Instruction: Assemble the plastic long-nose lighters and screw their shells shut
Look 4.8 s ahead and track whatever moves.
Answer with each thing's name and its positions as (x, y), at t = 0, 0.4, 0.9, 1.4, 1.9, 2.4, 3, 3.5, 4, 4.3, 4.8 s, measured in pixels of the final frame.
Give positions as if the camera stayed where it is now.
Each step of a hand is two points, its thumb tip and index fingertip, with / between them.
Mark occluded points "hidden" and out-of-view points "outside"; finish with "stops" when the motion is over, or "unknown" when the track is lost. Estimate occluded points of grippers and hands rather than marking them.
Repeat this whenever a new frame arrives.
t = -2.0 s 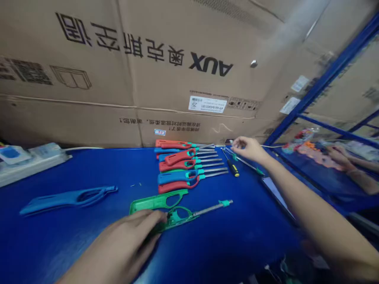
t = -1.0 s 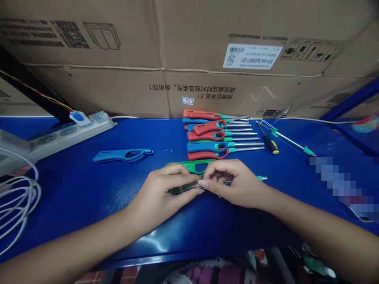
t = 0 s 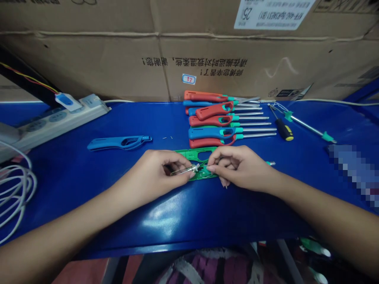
left hand: (194, 174)/(194, 173) (195, 177)/(196, 175) (196, 176)/(196, 173) (196, 176)/(198, 174) (197, 177)/(201, 172) (199, 179)/(203, 174) (199, 176)/(204, 170) (199, 173)/(201, 165) (198, 173)/(201, 168) (194, 175)/(198, 169) (188, 180)/(192, 174)
right hand: (207, 170)/(211, 169) (207, 169)/(208, 173) (206, 171)/(208, 175) (206, 172)/(207, 175) (206, 170)/(207, 174) (205, 172)/(208, 174) (206, 170)/(208, 173) (208, 169)/(211, 168) (207, 169)/(211, 171) (207, 169)/(203, 171) (209, 164)/(205, 166)

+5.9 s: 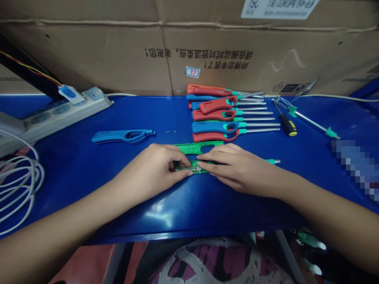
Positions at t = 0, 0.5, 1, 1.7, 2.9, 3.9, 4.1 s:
green long-nose lighter body: (204, 168) (205, 167) (200, 168) (200, 168) (213, 165) stops
left hand: (191, 171)/(192, 170) (187, 175)/(191, 173) (187, 173)/(190, 171) (188, 171)/(192, 172) (202, 176)/(215, 169) (201, 171)/(210, 169) (202, 171)/(214, 169)
right hand: (214, 174)/(198, 167) (216, 173)/(202, 167) (217, 178)/(201, 168) (216, 180)/(201, 168) (221, 167)/(219, 168) (225, 167)/(225, 172) (225, 166)/(225, 172)

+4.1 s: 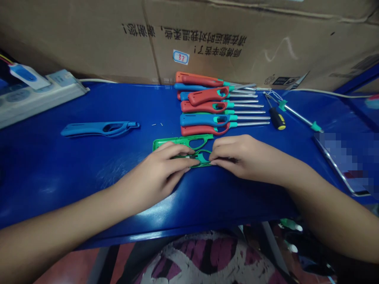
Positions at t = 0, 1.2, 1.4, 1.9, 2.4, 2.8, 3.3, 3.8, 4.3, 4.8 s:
green long-nose lighter body: (203, 160) (204, 159) (207, 162) (207, 166) (204, 164) (203, 165) (203, 165) (201, 165) (198, 155) (201, 146)
green lighter shell half: (184, 141) (184, 144) (190, 140) (194, 153) (193, 161) (192, 161) (192, 161) (193, 162) (192, 153) (194, 144)
left hand: (189, 167)/(203, 165) (183, 171)/(200, 166) (187, 173)/(202, 165) (185, 161)/(191, 144) (186, 170)/(190, 157) (180, 167)/(188, 157) (182, 169)/(187, 157) (183, 172)/(185, 160) (186, 164)/(186, 153) (179, 153)/(182, 144)
right hand: (214, 161)/(214, 168) (214, 148)/(204, 147) (213, 144)/(211, 144) (212, 151)/(204, 144) (208, 171)/(201, 159) (208, 170)/(198, 155) (209, 170)/(199, 155) (206, 171)/(199, 154) (207, 157)/(207, 151) (215, 149)/(212, 142)

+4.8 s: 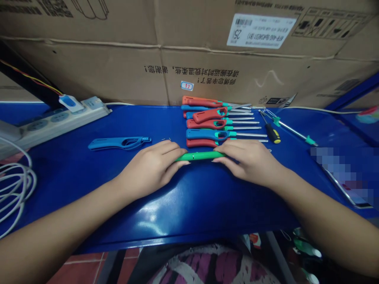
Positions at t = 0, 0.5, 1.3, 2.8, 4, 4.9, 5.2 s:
green long-nose lighter body: (205, 157) (205, 150) (200, 168) (199, 148) (194, 166) (206, 169) (205, 169)
green lighter shell half: (198, 155) (196, 147) (192, 167) (192, 149) (185, 168) (197, 168) (195, 168)
black and yellow screwdriver: (272, 133) (272, 133) (272, 133) (272, 133) (272, 133) (272, 125) (272, 122)
left hand: (186, 163)/(188, 156) (187, 152)/(182, 156) (193, 174)/(190, 171) (181, 159)/(183, 149) (190, 171)/(190, 172) (189, 176)/(194, 158) (185, 177)/(188, 160)
right hand: (217, 160)/(214, 154) (220, 149)/(218, 146) (210, 170)/(204, 166) (227, 152)/(225, 149) (215, 167)/(213, 164) (231, 146)/(242, 147) (268, 128)/(277, 122)

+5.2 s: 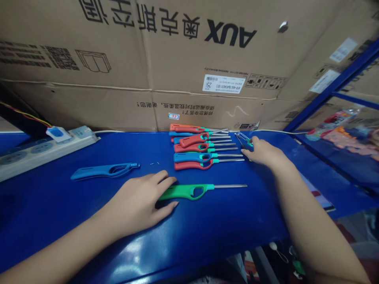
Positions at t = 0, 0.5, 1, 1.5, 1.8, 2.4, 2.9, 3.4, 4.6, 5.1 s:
green long-nose lighter body: (192, 191) (200, 193) (201, 195) (199, 195) (204, 195) stops
green lighter shell half: (182, 191) (192, 193) (192, 195) (191, 196) (197, 196) (200, 194) stops
black and yellow screwdriver: (245, 144) (273, 125) (182, 149) (188, 146) (220, 147) (212, 154) (212, 155) (214, 157) (205, 180) (208, 170)
small silver screw: (159, 163) (159, 163) (159, 163) (161, 163) (187, 174) (182, 189) (183, 192) (186, 198) (192, 226) (190, 218)
left hand: (174, 201)/(176, 184) (175, 204)/(184, 195) (179, 205)/(185, 196) (180, 206)/(187, 197) (184, 204)/(191, 192) (183, 193)/(185, 192) (183, 194)/(185, 195) (186, 202)/(190, 200) (192, 229)/(196, 234) (193, 225)/(197, 214)
right hand: (243, 149)/(250, 143) (261, 122)/(262, 124) (172, 152)/(174, 150) (186, 142)/(186, 145) (227, 133)/(217, 143) (211, 140)/(211, 152) (208, 142)/(209, 154) (206, 149)/(212, 151) (197, 192)/(193, 172) (198, 185)/(201, 151)

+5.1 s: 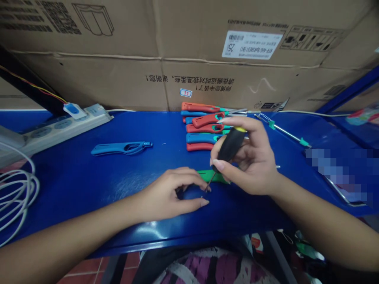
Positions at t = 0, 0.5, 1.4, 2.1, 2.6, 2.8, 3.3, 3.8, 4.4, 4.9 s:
green long-nose lighter body: (219, 177) (214, 177) (211, 176) (206, 180) (209, 180) (213, 179) (217, 179) stops
black and yellow screwdriver: (228, 148) (232, 146) (229, 152) (192, 142) (195, 148) (196, 141) (202, 153) (200, 155) (203, 155) (201, 157)
small silver screw: (203, 196) (194, 178) (192, 178) hidden hidden hidden hidden hidden hidden hidden
left hand: (206, 203)/(210, 193) (197, 189)/(206, 169) (196, 186)/(205, 171) (196, 188)/(203, 176) (196, 189)/(205, 174) (196, 188)/(206, 173) (198, 187)/(205, 174) (199, 188)/(206, 176) (198, 188)/(207, 176) (199, 188)/(206, 179)
right hand: (215, 165)/(222, 125) (212, 160)/(229, 126) (211, 168)/(225, 139) (191, 155)/(174, 121) (191, 155)/(174, 129) (201, 140)/(179, 113) (197, 163)/(185, 139) (203, 155)/(181, 132) (196, 158)/(184, 131) (201, 160)/(181, 149)

